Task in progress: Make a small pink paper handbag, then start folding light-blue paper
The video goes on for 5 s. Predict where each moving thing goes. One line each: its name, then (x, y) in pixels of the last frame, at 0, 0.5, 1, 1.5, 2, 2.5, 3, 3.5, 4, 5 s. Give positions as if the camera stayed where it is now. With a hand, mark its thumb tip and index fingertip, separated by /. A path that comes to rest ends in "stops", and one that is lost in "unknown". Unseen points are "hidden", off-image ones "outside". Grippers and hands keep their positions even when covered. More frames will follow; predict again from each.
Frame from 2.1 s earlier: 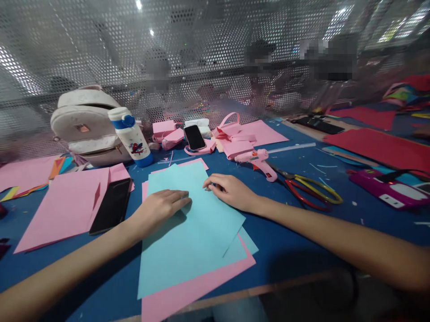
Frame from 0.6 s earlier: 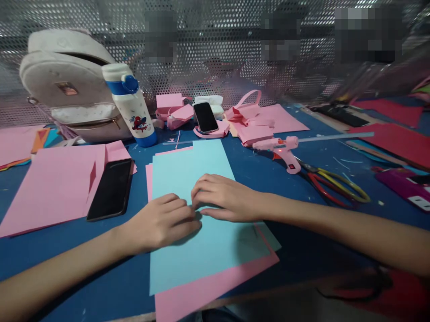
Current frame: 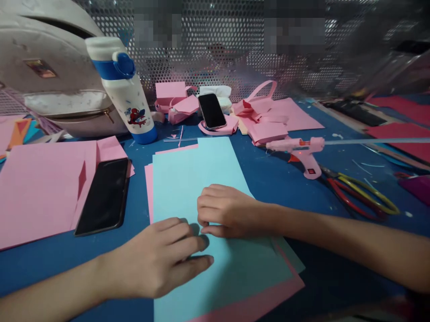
right hand: (198, 231)/(207, 226) (200, 229)/(208, 227) (201, 234)/(210, 230) (206, 248)/(211, 244) (218, 255)/(217, 250) (215, 252)/(216, 251) (208, 250)/(214, 248) (208, 254)/(215, 253) stops

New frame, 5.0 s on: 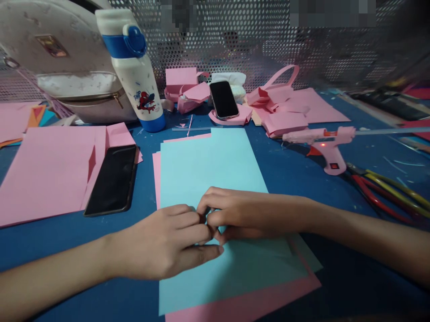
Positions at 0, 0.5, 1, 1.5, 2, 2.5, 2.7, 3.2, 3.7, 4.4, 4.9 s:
light-blue paper sheet: (241, 188) (240, 188) (244, 191) (241, 187) (242, 189) (244, 189) (244, 188) (244, 190) (245, 189) (236, 189) (229, 193)
left hand: (214, 250)/(218, 251) (211, 251)/(220, 250) (212, 263)/(226, 252) (208, 259)/(225, 248) (208, 256)/(229, 248) (204, 258)/(231, 249) (204, 261)/(231, 249) (204, 260)/(231, 249) (193, 234)/(230, 221) (218, 285)/(248, 271) (218, 288)/(243, 272)
right hand: (215, 241)/(225, 244) (216, 246)/(225, 245) (220, 209)/(222, 204) (275, 271)/(238, 216) (271, 270)/(233, 229) (253, 232)/(222, 199) (241, 210)/(216, 183) (225, 189)/(205, 163) (238, 154)/(228, 134) (240, 152)/(229, 134) (238, 151)/(231, 129)

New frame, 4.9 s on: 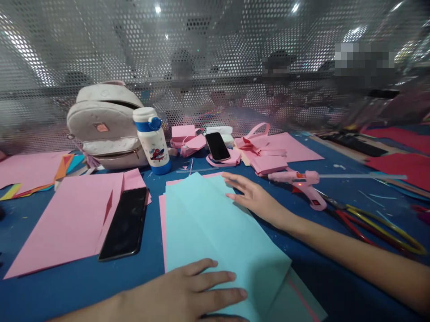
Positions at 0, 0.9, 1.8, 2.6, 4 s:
light-blue paper sheet: (224, 233) (237, 258) (233, 265) (232, 248) (221, 242)
left hand: outside (213, 315)/(230, 300) (203, 283)/(216, 247) (219, 218)/(217, 222) (178, 266)/(181, 231)
right hand: (229, 194)/(222, 175) (242, 226)/(253, 226) (239, 224)/(261, 223) (236, 219)/(237, 224) (264, 254)/(248, 217)

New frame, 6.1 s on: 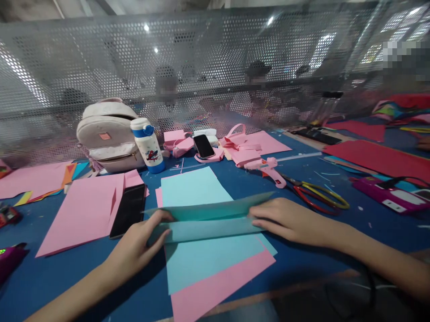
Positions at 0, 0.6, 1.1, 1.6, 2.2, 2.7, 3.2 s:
light-blue paper sheet: (210, 221) (204, 210) (202, 215) (202, 215) (206, 215) stops
left hand: (167, 229)/(173, 223) (186, 231)/(205, 221) (202, 250)/(217, 238) (205, 253)/(216, 233) (204, 249)/(215, 234) stops

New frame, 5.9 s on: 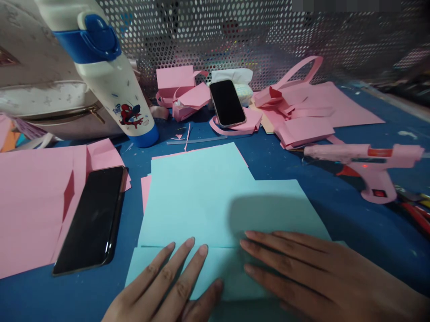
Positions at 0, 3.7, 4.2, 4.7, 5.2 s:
light-blue paper sheet: (230, 238) (224, 244) (222, 244) (222, 242) (228, 254)
right hand: (289, 283)/(245, 272) outside/(336, 273) outside/(353, 286) outside/(353, 288) outside/(266, 301)

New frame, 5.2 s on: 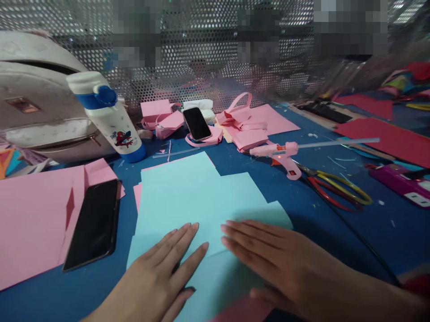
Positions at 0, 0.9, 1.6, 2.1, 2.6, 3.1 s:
light-blue paper sheet: (202, 224) (208, 219) stops
left hand: (189, 280)/(209, 247) (173, 284)/(186, 240) (123, 303)/(146, 260) (132, 296)/(159, 263) outside/(204, 255) (147, 311)/(163, 266)
right hand: (246, 286)/(224, 242) (217, 282)/(199, 244) (218, 276)/(198, 245) (216, 271)/(198, 246) stops

